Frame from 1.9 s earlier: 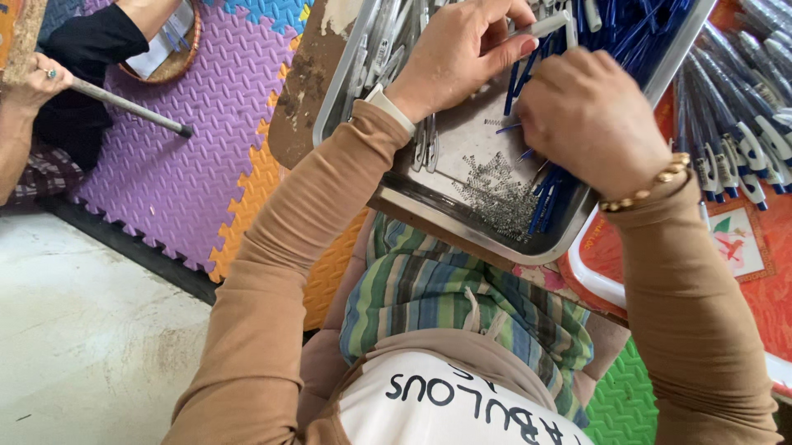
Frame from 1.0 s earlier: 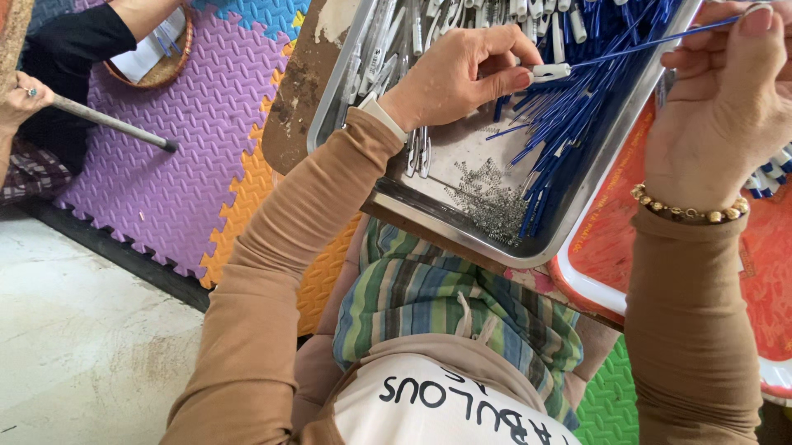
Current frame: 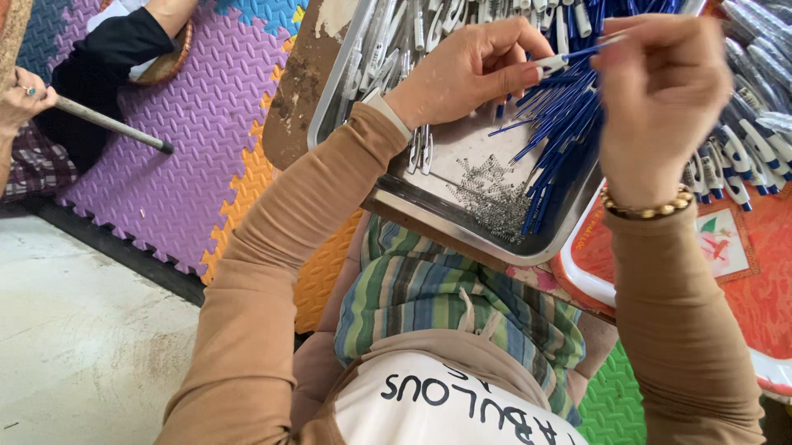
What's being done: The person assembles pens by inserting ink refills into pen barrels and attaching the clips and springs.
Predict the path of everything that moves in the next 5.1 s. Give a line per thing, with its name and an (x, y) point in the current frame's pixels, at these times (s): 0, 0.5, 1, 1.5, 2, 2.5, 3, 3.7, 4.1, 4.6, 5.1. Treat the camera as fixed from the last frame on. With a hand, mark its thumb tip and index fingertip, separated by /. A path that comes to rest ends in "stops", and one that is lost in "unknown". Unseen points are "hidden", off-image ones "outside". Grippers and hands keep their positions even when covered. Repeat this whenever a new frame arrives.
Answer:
clear pen barrel with white clip: (538, 68) (532, 27) (533, 38) (501, 39) (470, 40) (442, 41) (459, 50) (540, 85) (550, 88) (560, 79) (554, 76)
thin blue ink refill: (592, 49) (559, 72) (531, 91) (609, 62) (566, 59) (571, 54) (564, 58) (623, 17) (624, 20) (628, 14) hidden
small metal spring: hidden hidden (523, 101) (536, 92) (550, 83) (566, 72) (559, 66) (597, 44) (593, 59) (590, 53) (584, 58)
left hand: (540, 71)/(549, 66) (526, 36)/(540, 20) (531, 49)/(542, 34) (545, 48)/(548, 47) (527, 30)/(533, 40) outside (477, 2)/outside (534, 96)/(559, 67) (550, 102)/(569, 73) (561, 93)/(583, 63) (548, 86)/(573, 51)
right hand: (621, 39)/(618, 46) (489, 126)/(504, 111) (540, 87)/(543, 87) (637, 36)/(635, 28) (588, 67)/(585, 58) (585, 63)/(586, 56) (576, 63)/(583, 56) (600, 53)/(614, 44) (598, 54)/(611, 49) (594, 50)/(598, 41) (659, 28)/(652, 8)

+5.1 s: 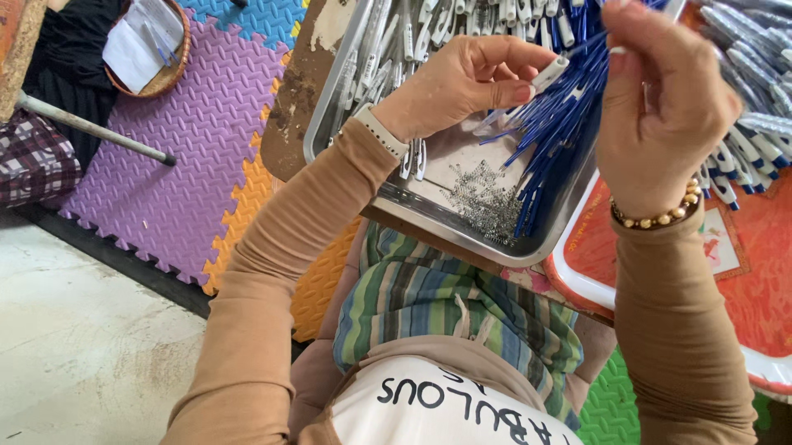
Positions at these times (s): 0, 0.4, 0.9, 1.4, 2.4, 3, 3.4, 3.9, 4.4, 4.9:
clear pen barrel with white clip: (537, 84) (536, 95) (531, 97) (533, 93) (527, 86) (505, 42) (494, 43) (469, 46) (454, 36) (466, 43)
thin blue ink refill: hidden hidden hidden outside (554, 35) (500, 59) hidden hidden hidden hidden
left hand: (532, 94)/(554, 61) (530, 104)/(555, 75) (528, 105)/(555, 73) (528, 103)/(551, 73) (523, 93)/(549, 57) (503, 38)/outside (494, 28)/(508, 36) (472, 12)/(493, 6) outside (472, 5)/outside
right hand: (630, 38)/(622, 19) (571, 58)/(571, 54) (562, 61)/(565, 66) (607, 58)/(588, 28) (576, 87)/(575, 51) (628, 41)/(625, 31) (529, 124)/(535, 125) (555, 111)/(553, 77) (543, 111)/(542, 73) (525, 97)/(532, 89)

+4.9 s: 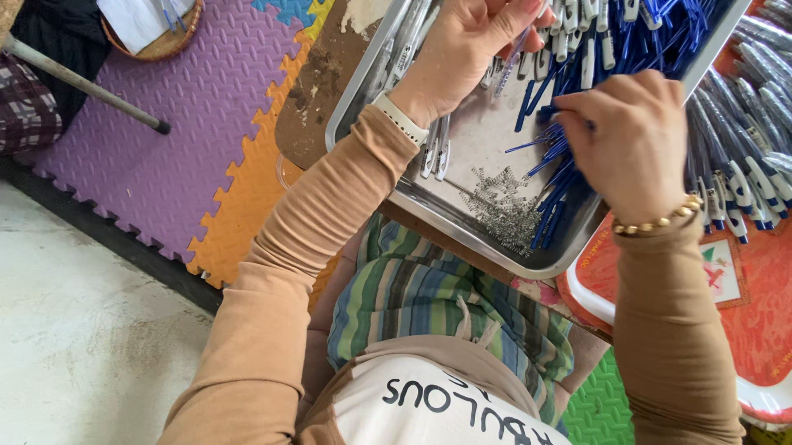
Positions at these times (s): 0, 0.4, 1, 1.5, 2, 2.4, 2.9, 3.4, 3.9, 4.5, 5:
clear pen barrel with white clip: (517, 44) (523, 47) (567, 50) (546, 75) (568, 89) (567, 89) (567, 82) (562, 91) stops
blue plastic pen plunger: hidden (517, 109) (650, 48) (653, 56) (661, 64) (654, 67) (666, 64) (650, 74) (644, 72) (628, 78) (621, 78)
left hand: (532, 6)/(550, 1) (536, 13)/(552, 15) (555, 56)/(587, 24) (554, 52)/(555, 68) (564, 85)/(599, 69) (562, 89)/(596, 72) (564, 80)/(598, 64) (564, 86)/(599, 73) (564, 97)/(595, 77) (560, 98)/(586, 84) (557, 98)/(582, 85)
right hand: (555, 107)/(563, 100) (521, 121)/(537, 113) (677, 68)/(676, 47) (661, 60)/(673, 50) (685, 55)/(686, 45) (676, 61)/(679, 44) (688, 63)/(699, 36) (668, 66)/(671, 47) (675, 61)/(677, 59) (652, 63)/(663, 67) (644, 66)/(657, 68)

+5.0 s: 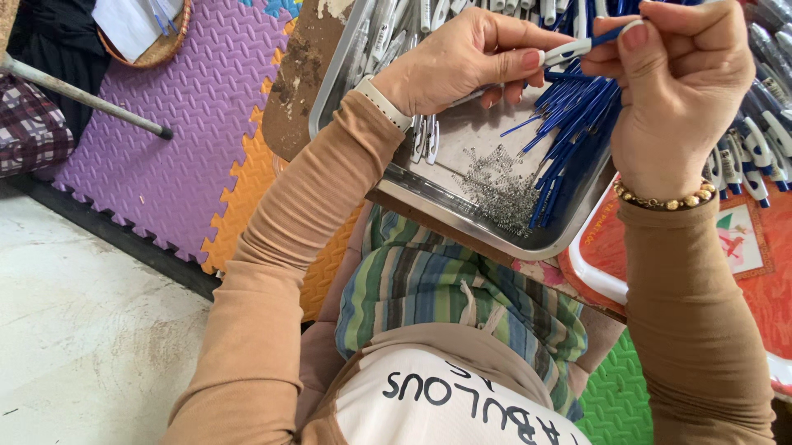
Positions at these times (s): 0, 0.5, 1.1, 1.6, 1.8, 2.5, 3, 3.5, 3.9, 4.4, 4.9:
left hand: (545, 64)/(573, 47) (549, 61)/(581, 39) (542, 60)/(578, 31) (543, 63)/(580, 34) (545, 66)/(581, 39) (543, 70)/(577, 46) (545, 65)/(582, 39) (543, 64)/(579, 38) (542, 63)/(578, 35) stops
right hand: (637, 17)/(653, 18) (626, 14)/(640, 26) (619, 19)/(618, 17) (609, 22)/(604, 25) (618, 19)/(614, 25) (609, 33)/(626, 21) (613, 26)/(627, 24) (614, 18)/(617, 28) (607, 27)/(609, 29) (626, 20)/(628, 23) (627, 19)/(623, 31)

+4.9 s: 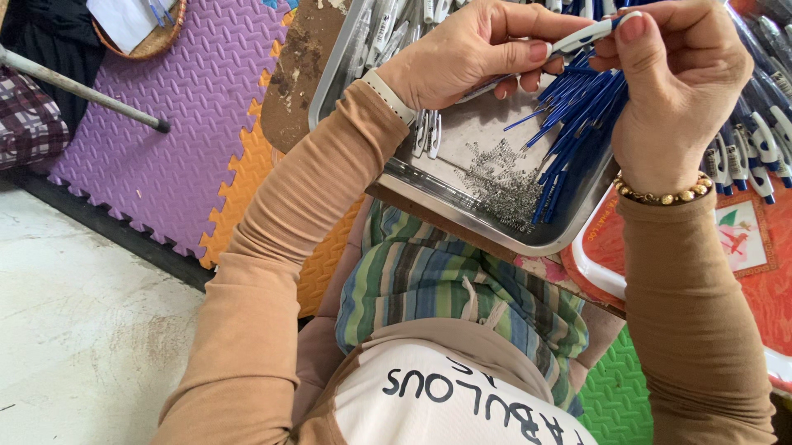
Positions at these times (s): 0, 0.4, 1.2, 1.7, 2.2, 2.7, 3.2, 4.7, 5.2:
clear pen barrel with white clip: hidden hidden hidden hidden hidden hidden (436, 145) outside (542, 25)
left hand: (550, 54)/(589, 25) (550, 57)/(590, 29) (557, 61)/(598, 25) (556, 31)/(577, 28) outside/(556, 3) (445, 111)/(445, 99) (439, 129)/(446, 127) outside (529, 32)/(527, 35)
right hand: (636, 12)/(631, 25) (633, 10)/(630, 25) (619, 22)/(623, 26) unknown

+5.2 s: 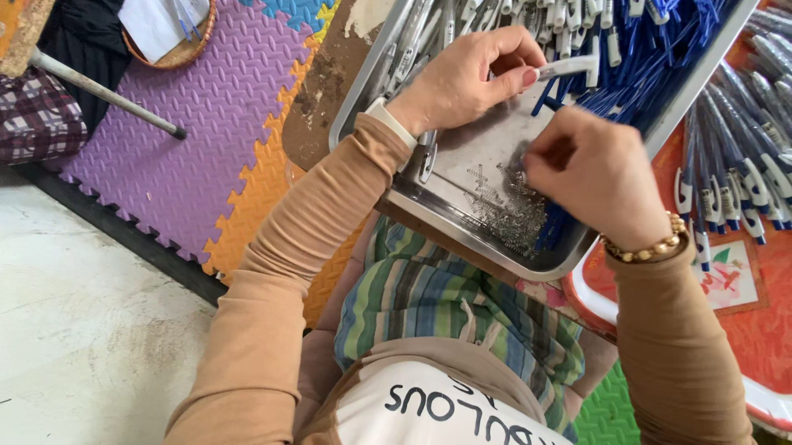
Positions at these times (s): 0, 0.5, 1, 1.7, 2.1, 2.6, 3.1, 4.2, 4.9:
clear pen barrel with white clip: (551, 70) (559, 66) (548, 77) (543, 96) (540, 95) (544, 76) (544, 51) (549, 70) (550, 81)
small metal spring: (521, 177) (566, 105) (549, 113) (591, 91) (581, 87) hidden hidden hidden hidden
thin blue ink refill: hidden hidden hidden hidden hidden hidden (562, 147) (699, 66) (667, 69)
left hand: (539, 76)/(536, 77) (542, 83)/(546, 81) (547, 116)/(537, 109) (540, 131)/(522, 124) (535, 137)/(521, 133) (536, 78)/(554, 112) (533, 58)/(558, 77) (543, 72)/(546, 97) (545, 84)/(553, 103)
right hand: (534, 155)/(539, 151) (571, 108)/(583, 99) (554, 114)/(574, 119) (611, 77)/(617, 85) (593, 84)/(590, 81) (702, 47)/(701, 41) (574, 148)/(573, 137) (768, 63)/(770, 55) (720, 59)/(738, 58)

